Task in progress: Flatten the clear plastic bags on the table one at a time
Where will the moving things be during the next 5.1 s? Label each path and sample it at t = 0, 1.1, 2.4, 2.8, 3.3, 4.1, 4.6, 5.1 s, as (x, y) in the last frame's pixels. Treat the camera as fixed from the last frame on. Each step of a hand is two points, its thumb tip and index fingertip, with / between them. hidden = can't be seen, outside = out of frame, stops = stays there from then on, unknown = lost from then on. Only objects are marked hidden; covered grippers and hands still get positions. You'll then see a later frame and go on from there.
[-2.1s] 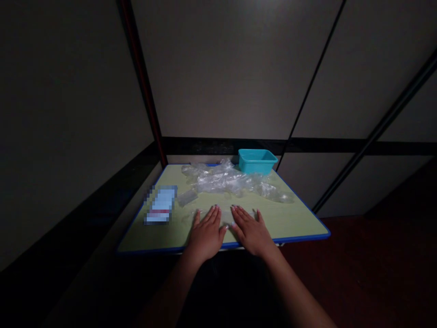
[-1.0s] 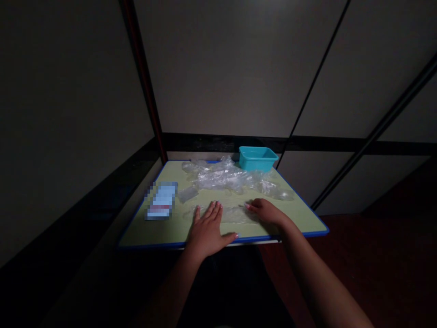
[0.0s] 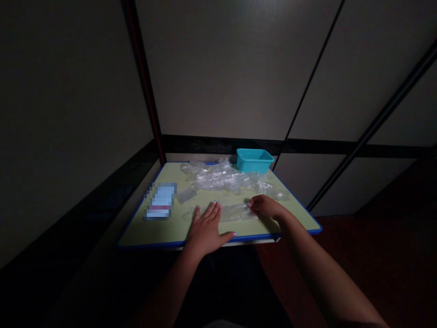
clear plastic bag: (225, 213) (226, 208) (229, 213) (228, 211) (231, 211) (223, 204) (216, 202) (215, 204)
right hand: (249, 206)/(253, 211) (236, 188)/(237, 193) (236, 210)/(234, 213) (239, 214)/(235, 215) (237, 210)/(231, 213) (230, 203)/(234, 208) (223, 203)/(217, 200) (221, 203)/(217, 199)

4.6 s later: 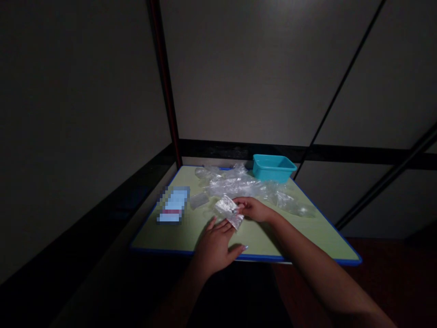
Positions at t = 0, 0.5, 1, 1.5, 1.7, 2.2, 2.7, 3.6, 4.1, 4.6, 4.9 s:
left hand: (245, 247)/(242, 224) (245, 248)/(241, 225) (241, 245)/(238, 225) (233, 238)/(233, 233) (232, 237)/(233, 232) (230, 234)/(228, 227) (230, 235)/(230, 229) (230, 233)/(228, 228) (229, 232)/(225, 218) (230, 233)/(226, 221) (235, 235)/(227, 214)

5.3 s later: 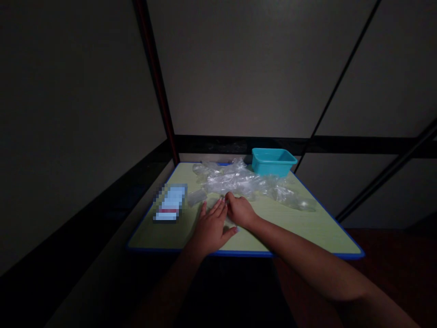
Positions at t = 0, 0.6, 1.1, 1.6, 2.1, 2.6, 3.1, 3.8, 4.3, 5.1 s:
clear plastic bag: (225, 214) (223, 213) (223, 213) (225, 213) (226, 209) (226, 211) (231, 214) (235, 213) (228, 213) (228, 215)
left hand: (236, 226)/(230, 205) (234, 222)/(228, 207) (234, 221)/(225, 204) (229, 219)/(226, 202) (225, 215)/(227, 206) (223, 211)/(225, 205) (227, 215)/(228, 205) (232, 224)/(232, 210) (218, 228)/(221, 227) (220, 234)/(225, 226)
right hand: (226, 205)/(226, 200) (227, 207)/(225, 200) (227, 206)/(224, 200) (228, 207)/(226, 201) (230, 208)/(228, 198) (224, 238)/(219, 211) (232, 248)/(228, 222) (242, 240)/(240, 216) (228, 236)/(228, 211) (230, 236)/(226, 218)

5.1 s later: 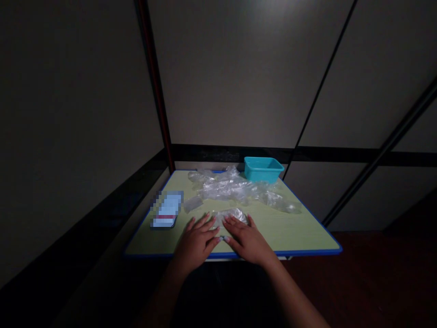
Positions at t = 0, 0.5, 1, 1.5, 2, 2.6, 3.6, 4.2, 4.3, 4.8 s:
left hand: (217, 238)/(221, 230) (224, 231)/(224, 215) stops
right hand: (226, 239)/(221, 222) (226, 238)/(220, 223) (225, 232)/(221, 215) (225, 229)/(221, 214) (225, 229)/(224, 212) (225, 229)/(227, 211) (227, 225)/(233, 209) (229, 224)/(235, 209) (232, 224)/(237, 209) (235, 226)/(237, 209)

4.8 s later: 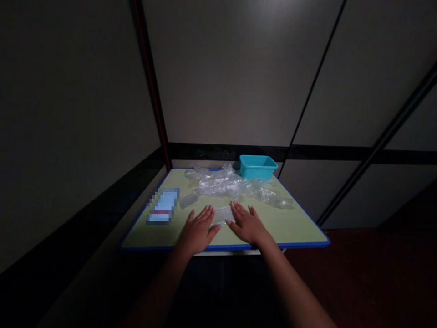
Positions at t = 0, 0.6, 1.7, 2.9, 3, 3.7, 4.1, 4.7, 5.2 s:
left hand: (218, 226)/(216, 211) (218, 226)/(217, 212) (250, 223)/(243, 208) (236, 219)/(230, 209) (233, 219)/(227, 208) (218, 217)/(210, 206) (236, 221)/(230, 208) (254, 220)/(242, 205) (249, 222)/(234, 209)
right hand: (228, 221)/(231, 205) (227, 222)/(231, 204) (233, 229)/(231, 207) (227, 230)/(234, 205) (226, 230)/(234, 205) (225, 230)/(234, 204) (230, 229)/(234, 205) (235, 230)/(232, 207) unknown

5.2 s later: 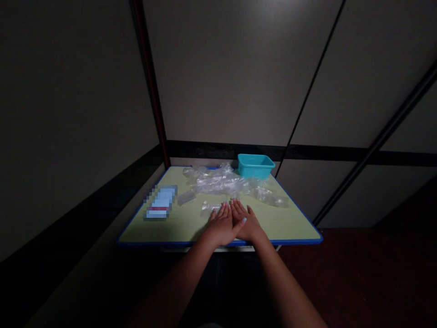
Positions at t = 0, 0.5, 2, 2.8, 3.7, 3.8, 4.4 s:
left hand: (244, 219)/(231, 207) (240, 218)/(229, 206) (237, 222)/(234, 205) (234, 216)/(230, 206) (217, 215)/(207, 203) (217, 215)/(207, 203) (221, 223)/(221, 211)

